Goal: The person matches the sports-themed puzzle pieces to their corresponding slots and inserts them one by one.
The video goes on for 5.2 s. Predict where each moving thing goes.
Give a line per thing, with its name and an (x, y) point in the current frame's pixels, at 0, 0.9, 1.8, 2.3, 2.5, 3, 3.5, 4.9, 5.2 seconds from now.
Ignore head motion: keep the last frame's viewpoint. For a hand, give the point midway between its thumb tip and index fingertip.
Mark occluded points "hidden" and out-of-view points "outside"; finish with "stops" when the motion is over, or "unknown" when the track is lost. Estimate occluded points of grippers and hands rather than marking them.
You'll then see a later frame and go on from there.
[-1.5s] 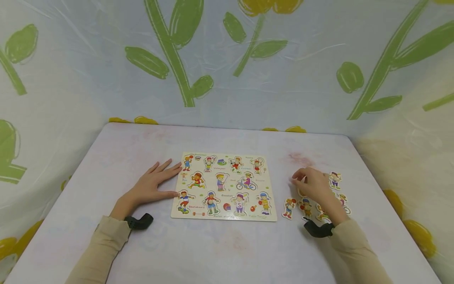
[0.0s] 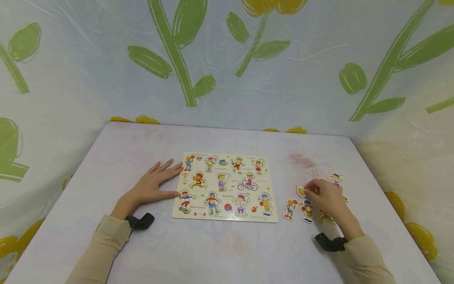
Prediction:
yellow-haired golfer puzzle piece: (304, 192) (286, 185) (269, 183) (257, 181) (252, 180) (241, 180) (231, 179) (222, 182) (221, 182)
right hand: (312, 191) (296, 184) (278, 183) (266, 182) (261, 181) (251, 181) (240, 179) (229, 181) (228, 182)

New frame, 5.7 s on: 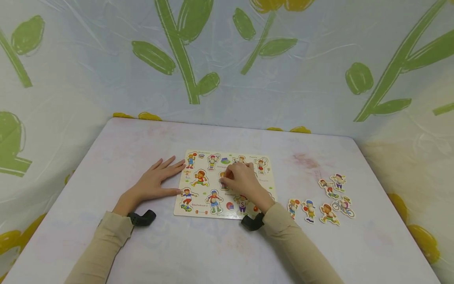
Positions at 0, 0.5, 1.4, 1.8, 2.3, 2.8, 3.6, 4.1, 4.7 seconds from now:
basketball player puzzle piece: (293, 207) (293, 207) (293, 207) (293, 207) (293, 207) (295, 216) (287, 210) (282, 203) (274, 199)
right hand: (230, 180) (238, 182) (277, 195) (290, 200) (297, 209) (298, 208) (292, 203) (290, 198) (282, 194)

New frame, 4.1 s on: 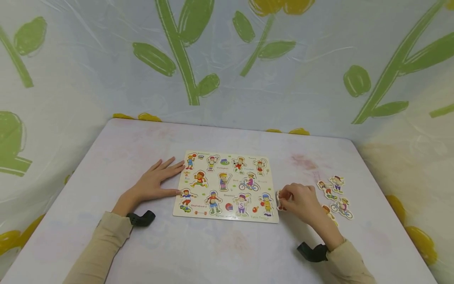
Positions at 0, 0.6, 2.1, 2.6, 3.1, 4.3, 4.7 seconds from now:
basketball player puzzle piece: (279, 201) (272, 196) (250, 188) (235, 180) (222, 171) (195, 163) (191, 161)
right hand: (288, 199) (281, 195) (258, 187) (245, 180) (231, 170) (203, 161) (200, 161)

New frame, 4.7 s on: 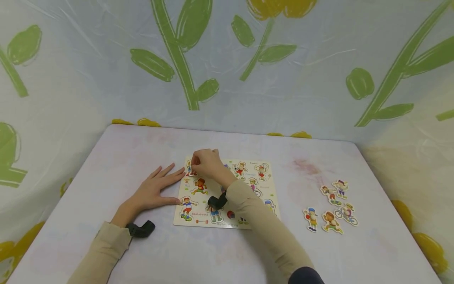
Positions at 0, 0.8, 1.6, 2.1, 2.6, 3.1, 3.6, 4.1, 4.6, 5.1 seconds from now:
right hand: (199, 166) (196, 167) (203, 171) (222, 175) (246, 180) (277, 183) (304, 189) (319, 207) (320, 219) (319, 219)

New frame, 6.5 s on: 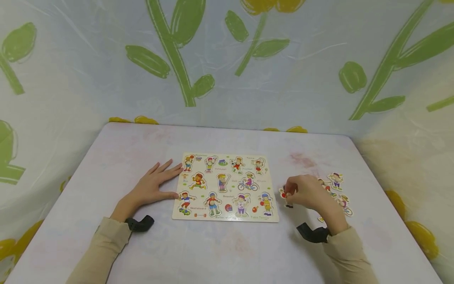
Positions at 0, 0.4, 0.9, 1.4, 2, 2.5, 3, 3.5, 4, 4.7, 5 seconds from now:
blue-capped table tennis player puzzle piece: (287, 196) (275, 198) (268, 203) stops
right hand: (294, 196) (284, 199) (277, 203) (275, 203) (274, 204) (273, 204) (276, 200) (296, 197) (317, 197) (336, 207) (333, 214)

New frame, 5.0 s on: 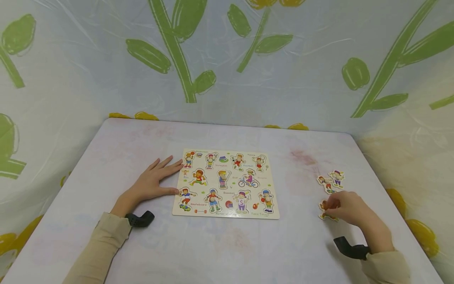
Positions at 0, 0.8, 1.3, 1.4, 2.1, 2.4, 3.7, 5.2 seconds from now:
orange-shirted runner puzzle piece: (326, 211) (326, 210) (324, 210) (324, 210) (312, 200) (307, 196) (275, 178) (227, 168)
right hand: (333, 212) (334, 212) (333, 211) (333, 211) (323, 202) (318, 198) (285, 180) (238, 171)

